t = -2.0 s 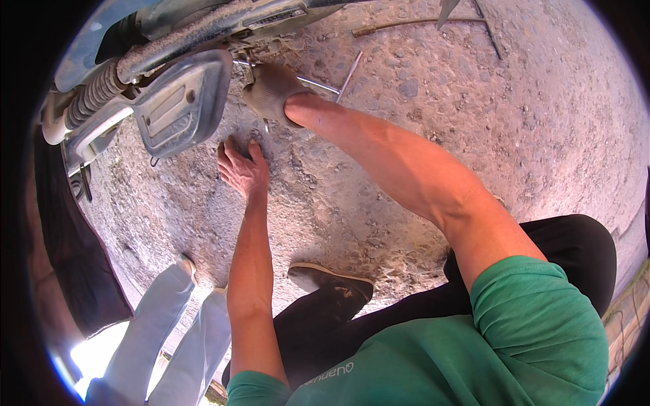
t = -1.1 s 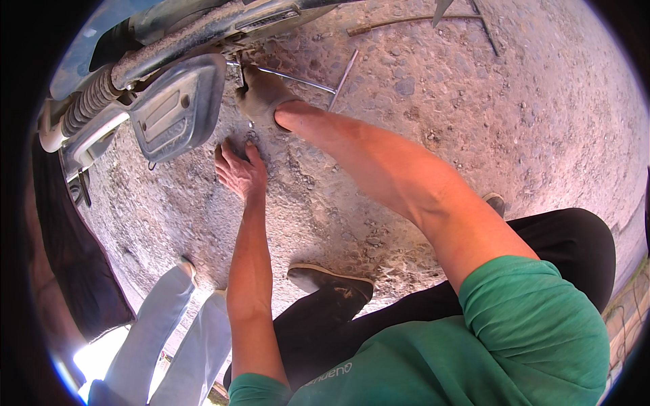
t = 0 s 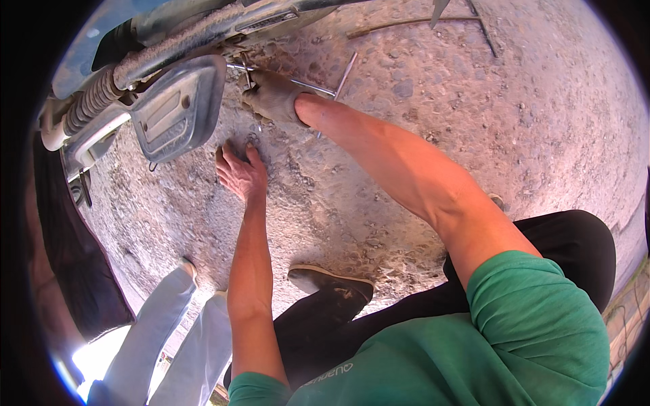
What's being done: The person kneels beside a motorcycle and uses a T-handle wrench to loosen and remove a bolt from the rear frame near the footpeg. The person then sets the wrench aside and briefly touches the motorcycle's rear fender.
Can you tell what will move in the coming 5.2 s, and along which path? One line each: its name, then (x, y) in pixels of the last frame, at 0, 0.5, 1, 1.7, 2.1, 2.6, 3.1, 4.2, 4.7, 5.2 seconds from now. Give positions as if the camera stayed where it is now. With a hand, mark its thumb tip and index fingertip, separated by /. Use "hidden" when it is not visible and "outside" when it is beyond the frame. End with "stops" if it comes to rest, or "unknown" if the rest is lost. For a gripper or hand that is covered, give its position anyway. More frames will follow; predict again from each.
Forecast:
silver combination wrench: (251, 90) (249, 89) (250, 91) (226, 78) (242, 87) (253, 95) (245, 98) (249, 95) (247, 88) (244, 88)
right hand: (244, 97)/(245, 93) (243, 92)/(246, 88) (241, 99)/(244, 97) (219, 65)/(219, 69) (237, 76)/(233, 86) (244, 102)/(246, 101) (235, 90)/(232, 95) (241, 103)/(241, 104) (243, 96)/(249, 93) (233, 75)/(230, 84)

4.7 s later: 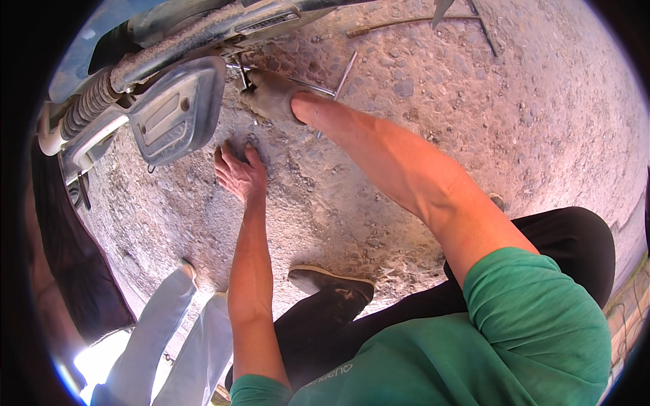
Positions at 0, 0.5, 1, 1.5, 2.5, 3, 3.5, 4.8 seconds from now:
silver combination wrench: (246, 87) (242, 88) (260, 89) (243, 80) (252, 92) (229, 91) (253, 99) (247, 93)
right hand: (241, 96)/(247, 93) (232, 75)/(229, 84) (246, 93)/(259, 105) (236, 63)/(231, 72) (245, 104)/(250, 106) (226, 76)/(224, 87) (242, 102)/(247, 114) (237, 105)/(241, 106)

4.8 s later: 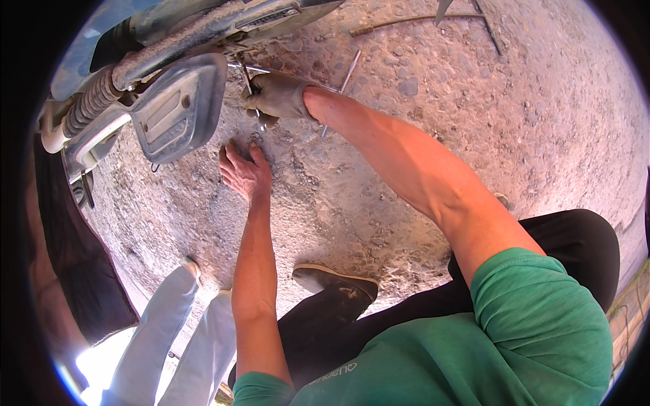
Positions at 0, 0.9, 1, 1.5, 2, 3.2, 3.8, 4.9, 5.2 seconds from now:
silver combination wrench: (251, 92) (252, 89) (250, 90) (247, 96) (247, 93) (279, 79) (257, 92) stops
right hand: (241, 103)/(245, 105) (242, 101)/(248, 104) (240, 102)/(246, 106) (238, 104)/(242, 111) (238, 102)/(244, 110) (266, 83)/(277, 93) (251, 105)/(260, 107) (250, 94)/(258, 97) (248, 97)/(257, 103)

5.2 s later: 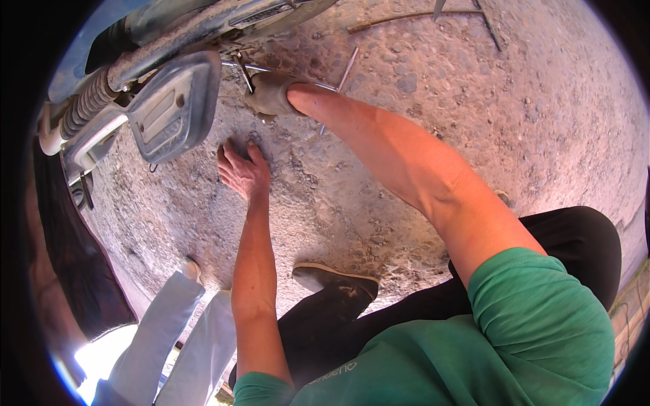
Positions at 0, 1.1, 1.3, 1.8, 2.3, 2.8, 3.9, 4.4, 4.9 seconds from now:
silver combination wrench: (251, 87) (224, 68) (236, 91) (253, 91) (244, 86) (247, 96) (246, 92) (227, 87) (251, 94)
right hand: (246, 96)/(255, 102) (215, 49)/(208, 60) (228, 86)/(229, 97) (248, 105)/(254, 107) (241, 94)/(249, 95) (240, 107)/(242, 111) (237, 103)/(239, 112) (223, 71)/(226, 81) (242, 108)/(245, 114)

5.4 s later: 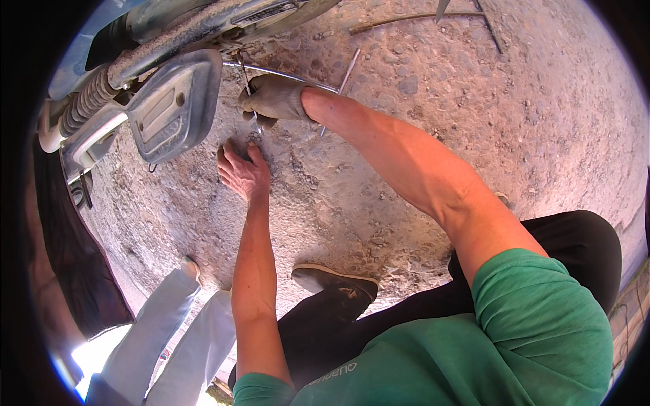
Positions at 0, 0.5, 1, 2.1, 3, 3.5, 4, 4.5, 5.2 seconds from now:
silver combination wrench: (249, 93) (250, 86) (240, 107) (405, 87) (401, 66) (400, 64) (403, 60) (400, 61) (426, 55)
left hand: (252, 144)/(226, 142) (252, 143)/(225, 141) (254, 144)/(227, 142) (105, 196)/(111, 200) (158, 190)/(155, 181) (167, 177)/(162, 171) (165, 172)/(161, 165) (45, 249)/(44, 245) (272, 170)/(261, 151)
right hand: (241, 104)/(245, 111) (248, 97)/(255, 100) (230, 96)/(229, 104) (414, 100)/(426, 95) (412, 75)/(429, 72) (409, 73)/(426, 73) (412, 70)/(427, 70) (413, 69)/(426, 69) (442, 65)/(453, 67)

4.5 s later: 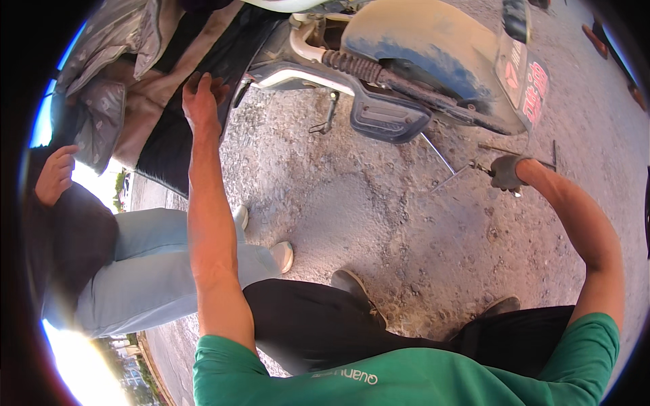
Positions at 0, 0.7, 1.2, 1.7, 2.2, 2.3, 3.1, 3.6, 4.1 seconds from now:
silver combination wrench: (495, 177) (510, 181) (512, 166) (521, 162) (528, 173) (528, 174) (525, 170) (519, 166) (519, 161)
left hand: (218, 76)/(212, 74) (389, 193)/(387, 179) (417, 200)/(417, 188) (415, 196)/(414, 182) (414, 192)/(411, 179) (410, 190)/(407, 176) (338, 155)/(327, 157) (207, 46)/(248, 56) (403, 232)/(392, 224)
right hand: (499, 184)/(506, 189) (516, 192)/(522, 196) (517, 176)/(520, 177) (526, 173)/(528, 173) (532, 181)/(536, 189) (532, 181)/(537, 189) (529, 179)/(534, 186) (526, 173)/(527, 179) (526, 169)/(527, 176)

